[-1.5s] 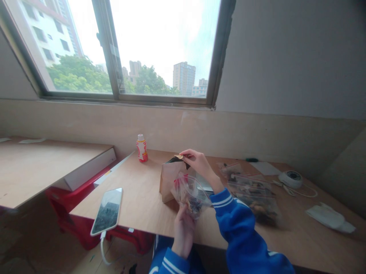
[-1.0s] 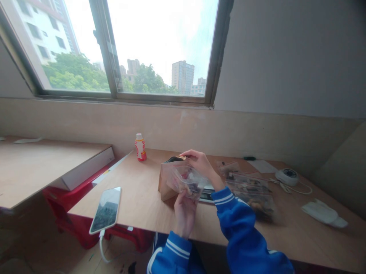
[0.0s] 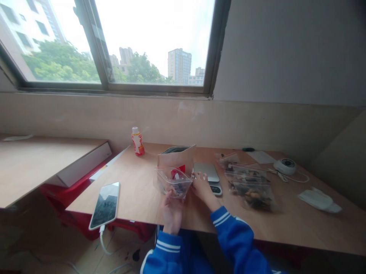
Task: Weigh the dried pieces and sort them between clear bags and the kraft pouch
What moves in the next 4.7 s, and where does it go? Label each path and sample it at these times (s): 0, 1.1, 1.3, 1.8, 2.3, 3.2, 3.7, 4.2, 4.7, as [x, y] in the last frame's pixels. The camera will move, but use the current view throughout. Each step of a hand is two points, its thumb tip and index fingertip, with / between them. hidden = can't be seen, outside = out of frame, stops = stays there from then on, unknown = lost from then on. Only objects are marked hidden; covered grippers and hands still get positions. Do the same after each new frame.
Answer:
clear zip bag: [174, 183] [178, 184] [181, 187] [182, 185] [179, 184] [175, 182] [177, 183] [180, 184] [174, 184]
thin dark dried piece: hidden hidden hidden hidden hidden hidden hidden [190, 184] [180, 145]
left hand: [172, 190]/[173, 183] [186, 198]/[182, 183] [187, 197]/[184, 186] [183, 197]/[184, 189] [179, 196]/[179, 181] [173, 196]/[173, 180] [181, 196]/[176, 184] [180, 194]/[179, 189] [176, 194]/[173, 187]
right hand: [193, 184]/[188, 180] [189, 184]/[185, 183] [188, 192]/[179, 182] [187, 191]/[185, 187] [193, 160]/[197, 157] [181, 151]/[176, 149] [183, 193]/[180, 187] [185, 189]/[183, 188] [178, 148]/[175, 144]

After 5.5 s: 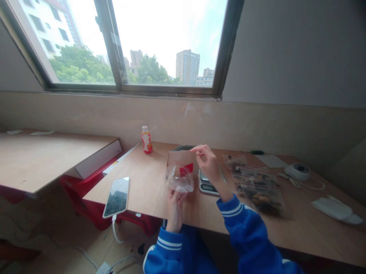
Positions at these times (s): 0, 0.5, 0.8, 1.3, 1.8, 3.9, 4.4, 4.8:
clear zip bag: [180, 180] [182, 184] [185, 186] [181, 182] [176, 182] [154, 185] stops
clear zip bag: [267, 202] [267, 202] [267, 202] [267, 202] [267, 202] hidden [264, 202] [200, 183]
left hand: [181, 187]/[178, 180] [185, 193]/[176, 180] [183, 195]/[180, 182] [177, 190]/[171, 180] [173, 190]/[166, 179] [193, 204]/[197, 201] [241, 222]/[239, 218] [212, 194]/[214, 197]
right hand: [198, 154]/[191, 154] [177, 182]/[175, 180] [177, 182]/[176, 181] [191, 180]/[190, 181] [192, 152]/[187, 148] unknown

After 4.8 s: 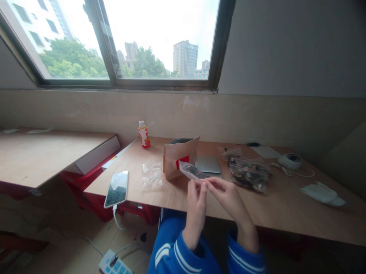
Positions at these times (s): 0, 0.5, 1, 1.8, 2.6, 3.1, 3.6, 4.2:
clear zip bag: [193, 172] [189, 178] [208, 182] [195, 184] [189, 179] stops
brown dried chunk: hidden hidden hidden hidden [199, 170] [184, 135] hidden hidden
left hand: [204, 182]/[206, 184] [194, 183]/[198, 190] [187, 184]/[198, 189] [191, 186]/[189, 176] [183, 183]/[188, 175] [180, 182]/[183, 174] [179, 183]/[183, 174] [180, 188]/[180, 173]
right hand: [205, 181]/[201, 182] [196, 183]/[195, 187] [227, 172]/[226, 175] [197, 184]/[195, 173] [197, 175]/[198, 164] [184, 139]/[180, 131] [183, 149]/[173, 144] [188, 176]/[186, 176]

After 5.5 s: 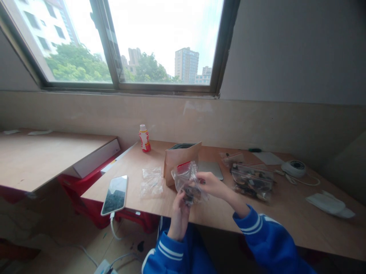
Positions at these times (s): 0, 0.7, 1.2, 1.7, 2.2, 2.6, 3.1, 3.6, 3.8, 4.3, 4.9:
clear zip bag: [189, 183] [186, 182] [184, 182] [183, 183] [185, 183] [184, 183] [182, 181] [186, 184] [187, 182] [184, 181] [181, 181]
tan dried slice: hidden [195, 179] [198, 148] [183, 147] [185, 148] hidden hidden hidden hidden hidden hidden
left hand: [184, 191]/[188, 182] [184, 190]/[185, 181] [181, 191]/[181, 182] [178, 191]/[179, 182] [181, 192]/[181, 183] [180, 193]/[180, 183] [178, 195]/[180, 181] [187, 193]/[181, 183] [182, 191]/[179, 191] [181, 191]/[179, 191] [183, 195]/[180, 184]
right hand: [190, 185]/[190, 186] [194, 181]/[193, 182] [200, 147]/[199, 146] [190, 150]/[182, 147] [185, 152]/[185, 148] [188, 150]/[183, 152] [193, 176]/[189, 180] [185, 193]/[180, 187] [186, 185]/[181, 181] [182, 187]/[180, 182] [185, 175]/[185, 171]

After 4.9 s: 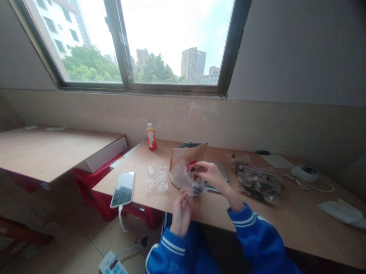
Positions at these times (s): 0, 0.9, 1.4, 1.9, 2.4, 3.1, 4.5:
dark dried piece: [193, 169] [189, 146] hidden hidden hidden hidden hidden
left hand: [188, 193]/[185, 182] [185, 191]/[183, 182] [185, 192]/[179, 177] [182, 191]/[175, 179] [185, 189]/[184, 183] [180, 188]/[179, 187] [174, 186]/[170, 183]
right hand: [191, 173]/[191, 170] [192, 147]/[185, 145] [198, 171]/[191, 177] [189, 193]/[182, 181] [193, 182]/[188, 178] [193, 183]/[193, 180] [189, 163]/[189, 162]

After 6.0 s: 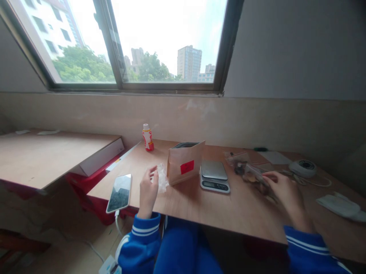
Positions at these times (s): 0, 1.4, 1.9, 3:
clear zip bag: [259, 183] [245, 207] [219, 202] [208, 194]
left hand: [157, 170]/[158, 167] [208, 195]/[212, 196] [206, 193]/[205, 186] [199, 190]/[197, 186]
right hand: [263, 177]/[262, 178] [261, 191]/[260, 191] [234, 193]/[235, 186] [217, 192]/[215, 183]

